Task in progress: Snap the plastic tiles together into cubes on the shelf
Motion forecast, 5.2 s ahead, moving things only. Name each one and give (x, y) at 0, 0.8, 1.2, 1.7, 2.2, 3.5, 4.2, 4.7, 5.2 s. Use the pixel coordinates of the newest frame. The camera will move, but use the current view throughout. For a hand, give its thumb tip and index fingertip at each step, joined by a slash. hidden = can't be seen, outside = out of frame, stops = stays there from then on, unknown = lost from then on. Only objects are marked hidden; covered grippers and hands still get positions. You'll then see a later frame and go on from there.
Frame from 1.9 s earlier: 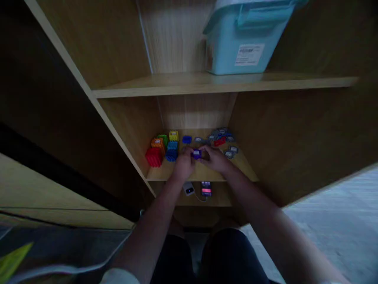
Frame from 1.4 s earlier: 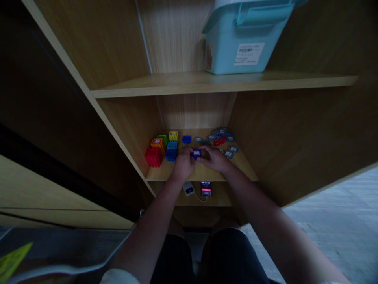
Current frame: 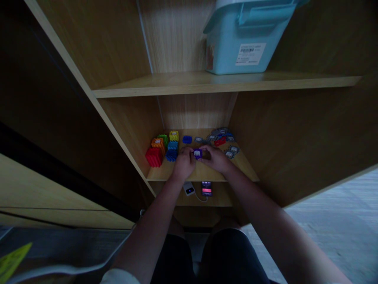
purple window tile: hidden (193, 170) (193, 170) (193, 170) (193, 170) (193, 170) (194, 158) (196, 155) (196, 151)
right hand: (200, 159)/(199, 151) (198, 160)/(198, 154) (199, 159)/(198, 152) (200, 159)/(200, 151) (200, 159)/(200, 149) (196, 172)/(196, 163) (197, 164)/(196, 155) (197, 162)/(195, 152) (199, 158)/(200, 150)

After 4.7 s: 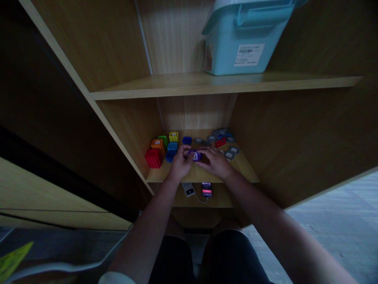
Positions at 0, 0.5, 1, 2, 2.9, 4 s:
left hand: (192, 153)/(190, 148) (192, 152)/(190, 148) (187, 153)/(189, 151) (191, 158)/(192, 153) (191, 159)/(191, 153) (201, 168)/(198, 173)

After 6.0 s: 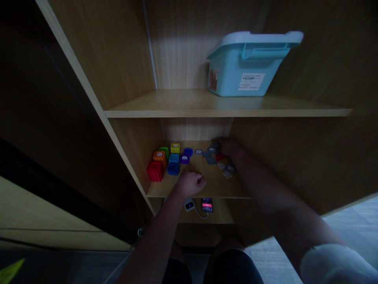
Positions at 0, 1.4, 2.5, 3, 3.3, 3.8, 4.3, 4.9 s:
purple window tile: hidden hidden hidden hidden hidden (218, 142) (217, 148) (198, 162)
left hand: (203, 180)/(200, 187) (203, 179)/(200, 186) (203, 178)/(200, 185) (203, 179)/(200, 185) (203, 179)/(200, 185) (203, 179)/(200, 185) (202, 176)/(198, 183) (196, 166)/(197, 170)

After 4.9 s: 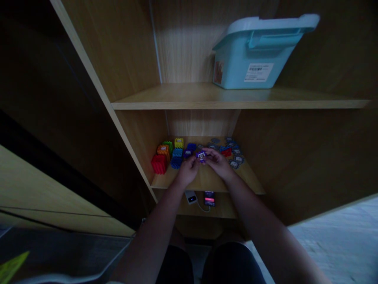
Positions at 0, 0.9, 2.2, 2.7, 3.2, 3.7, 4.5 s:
purple window tile: (201, 156) (200, 159) (193, 149) (188, 151) stops
left hand: (199, 160)/(200, 165) (195, 157)/(195, 163) (208, 168)/(195, 178) stops
right hand: (204, 158)/(202, 150) (201, 168)/(200, 153) (194, 153)/(198, 148) (189, 155)/(193, 150) (189, 156)/(192, 150) (189, 157)/(192, 151) (207, 152)/(213, 147)

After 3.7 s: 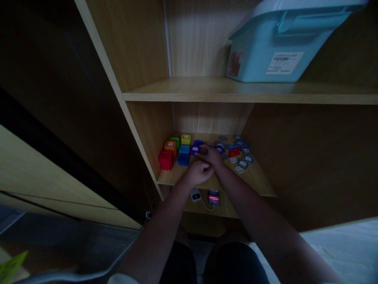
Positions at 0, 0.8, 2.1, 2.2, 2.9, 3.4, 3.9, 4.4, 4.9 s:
purple tile with white center: (220, 148) (218, 149) (196, 147) stops
right hand: (195, 154)/(199, 148) (214, 150)/(221, 145) (194, 152)/(198, 142) (194, 152)/(198, 142) (196, 152)/(201, 144) stops

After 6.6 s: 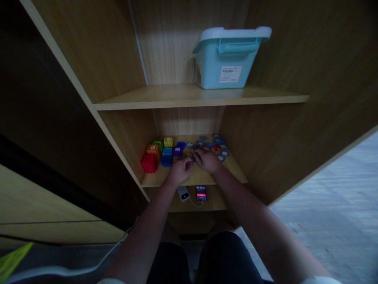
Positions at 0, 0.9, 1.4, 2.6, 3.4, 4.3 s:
left hand: (191, 164)/(192, 167) (192, 166)/(194, 166) (190, 164)/(190, 162) (183, 161)/(186, 160) stops
right hand: (195, 157)/(194, 153) (198, 156)/(197, 153) (199, 156)/(200, 156) (191, 161)/(191, 155) (192, 162)/(191, 154) (215, 143)/(212, 152)

